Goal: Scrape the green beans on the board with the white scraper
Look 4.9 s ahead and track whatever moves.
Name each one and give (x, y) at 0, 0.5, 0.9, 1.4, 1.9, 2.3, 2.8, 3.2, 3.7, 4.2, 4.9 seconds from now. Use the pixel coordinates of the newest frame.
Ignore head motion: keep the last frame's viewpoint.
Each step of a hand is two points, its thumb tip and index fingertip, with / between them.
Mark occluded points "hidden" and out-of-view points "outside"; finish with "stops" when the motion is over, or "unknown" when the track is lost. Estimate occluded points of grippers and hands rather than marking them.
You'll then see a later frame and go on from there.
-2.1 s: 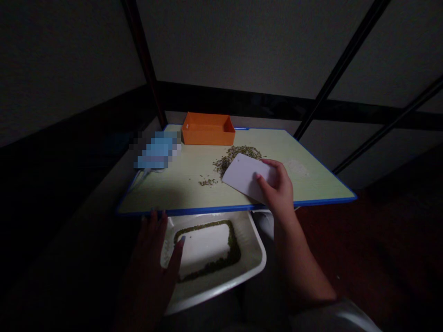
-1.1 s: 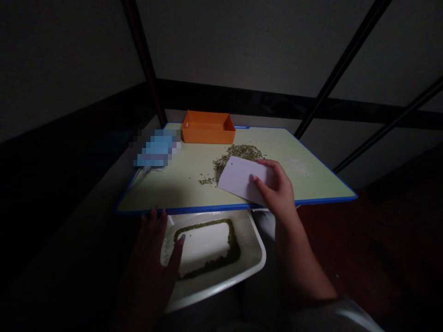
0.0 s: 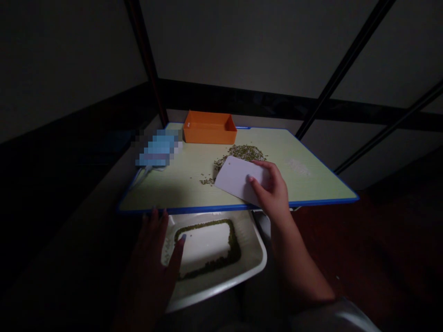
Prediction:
white plastic scraper: (242, 180) (239, 180) (234, 181) (230, 185) (231, 188) (240, 178) (241, 178) (238, 179) (237, 177) (233, 176) (232, 174)
right hand: (250, 178)/(253, 165) (249, 178)/(251, 165) (244, 179)/(245, 165) (241, 183)/(240, 170) (242, 185)/(241, 171) (252, 176)/(256, 162) (252, 176)/(255, 163) (248, 179)/(250, 165) (247, 178)/(250, 164) (243, 178)/(246, 163) (242, 176)/(245, 162)

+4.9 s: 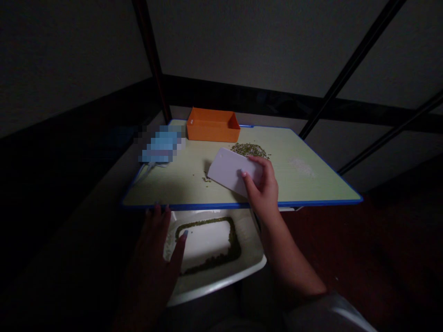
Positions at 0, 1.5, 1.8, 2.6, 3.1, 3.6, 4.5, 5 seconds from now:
white plastic scraper: (235, 172) (228, 175) (232, 175) (236, 180) (236, 179) (233, 180) (230, 181) (225, 184)
right hand: (244, 174)/(248, 160) (236, 176)/(239, 161) (241, 175)/(245, 160) (246, 177)/(249, 164) (244, 177)/(248, 164) (243, 177)/(246, 164) (240, 179)/(243, 165) (236, 181)/(237, 167)

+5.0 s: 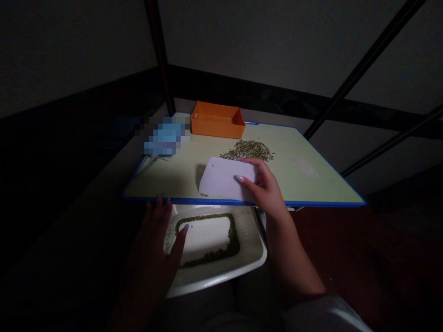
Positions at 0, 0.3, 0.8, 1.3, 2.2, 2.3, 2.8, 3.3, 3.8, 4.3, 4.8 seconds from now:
white plastic scraper: (228, 180) (228, 185) (241, 173) (236, 177) (234, 177) (234, 177) (231, 175) (231, 178) (225, 173) (222, 179) (226, 184)
right hand: (239, 178)/(241, 163) (238, 181)/(240, 166) (252, 172)/(256, 157) (247, 175)/(249, 161) (244, 175)/(247, 161) (243, 175)/(247, 162) (242, 175)/(245, 161) (242, 176)/(244, 162) (235, 174)/(235, 162) (235, 177)/(235, 165) (238, 180)/(239, 167)

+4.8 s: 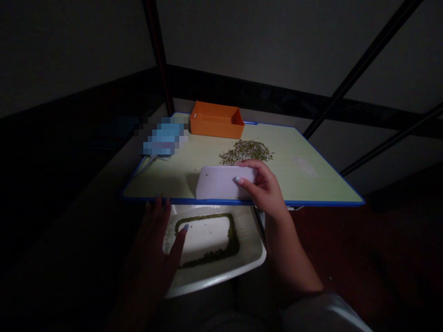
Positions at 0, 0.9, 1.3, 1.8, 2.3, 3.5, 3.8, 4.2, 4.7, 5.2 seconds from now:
white plastic scraper: (226, 184) (236, 174) (232, 176) (235, 171) (235, 174) (231, 174) (232, 174) (234, 172) (228, 165) (227, 168)
right hand: (237, 180)/(238, 167) (246, 172)/(248, 159) (242, 174)/(245, 161) (245, 170)/(249, 158) (245, 173)/(247, 160) (241, 175)/(244, 160) (242, 174)/(246, 160) (243, 172)/(247, 159) (239, 165)/(239, 153) (238, 166)/(238, 155)

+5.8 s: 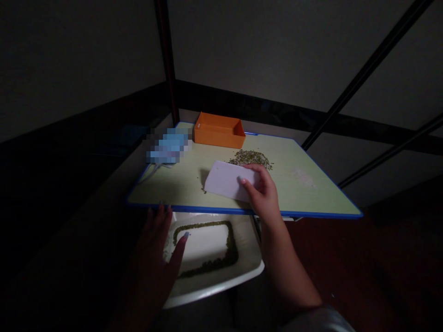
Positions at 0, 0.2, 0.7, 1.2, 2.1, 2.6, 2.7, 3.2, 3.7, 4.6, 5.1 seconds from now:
white plastic scraper: (230, 182) (231, 184) (229, 178) (228, 184) (229, 181) (229, 184) (229, 183) (228, 185) (227, 184) (217, 188) (241, 179)
left hand: (182, 238)/(170, 209) (181, 237)/(170, 209) (182, 238)/(171, 209) (179, 239)/(169, 209) (167, 228)/(154, 203) (156, 231)/(152, 205) (161, 231)/(152, 205) (165, 230)/(153, 204) (165, 230)/(154, 204) (162, 231)/(154, 204) (161, 231)/(153, 205)
right hand: (242, 179)/(243, 169) (242, 180)/(244, 170) (240, 178)/(241, 167) (240, 181)/(241, 172) (240, 178)/(240, 168) (239, 180)/(238, 168) (239, 180)/(237, 168) (238, 181)/(237, 169) (235, 180)/(235, 168) (226, 183)/(224, 171) (249, 175)/(253, 161)

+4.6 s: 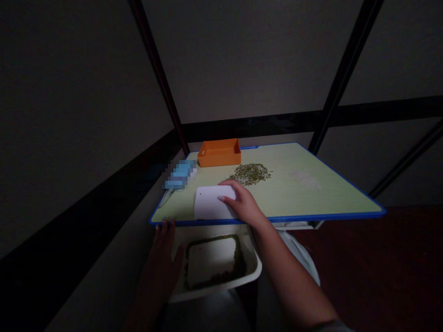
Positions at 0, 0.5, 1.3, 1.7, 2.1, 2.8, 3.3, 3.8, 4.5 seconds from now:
white plastic scraper: (215, 203) (234, 192) (216, 201) (240, 188) (241, 188) (242, 187) (241, 189) (237, 192) (226, 192)
left hand: (179, 244)/(173, 222) (178, 244)/(172, 223) (180, 241)/(171, 222) (179, 242)/(170, 224) (168, 245)/(168, 228) (161, 256)/(167, 228) (158, 258)/(171, 229) (174, 247)/(169, 225) (177, 254)/(176, 228)
right hand: (221, 197)/(219, 187) (240, 187)/(242, 175) (224, 203)/(226, 206) (247, 188)/(247, 188) (249, 185)/(251, 186) (250, 184)/(251, 185) (250, 185)/(251, 187) (243, 188)/(248, 181) (233, 187)/(236, 178)

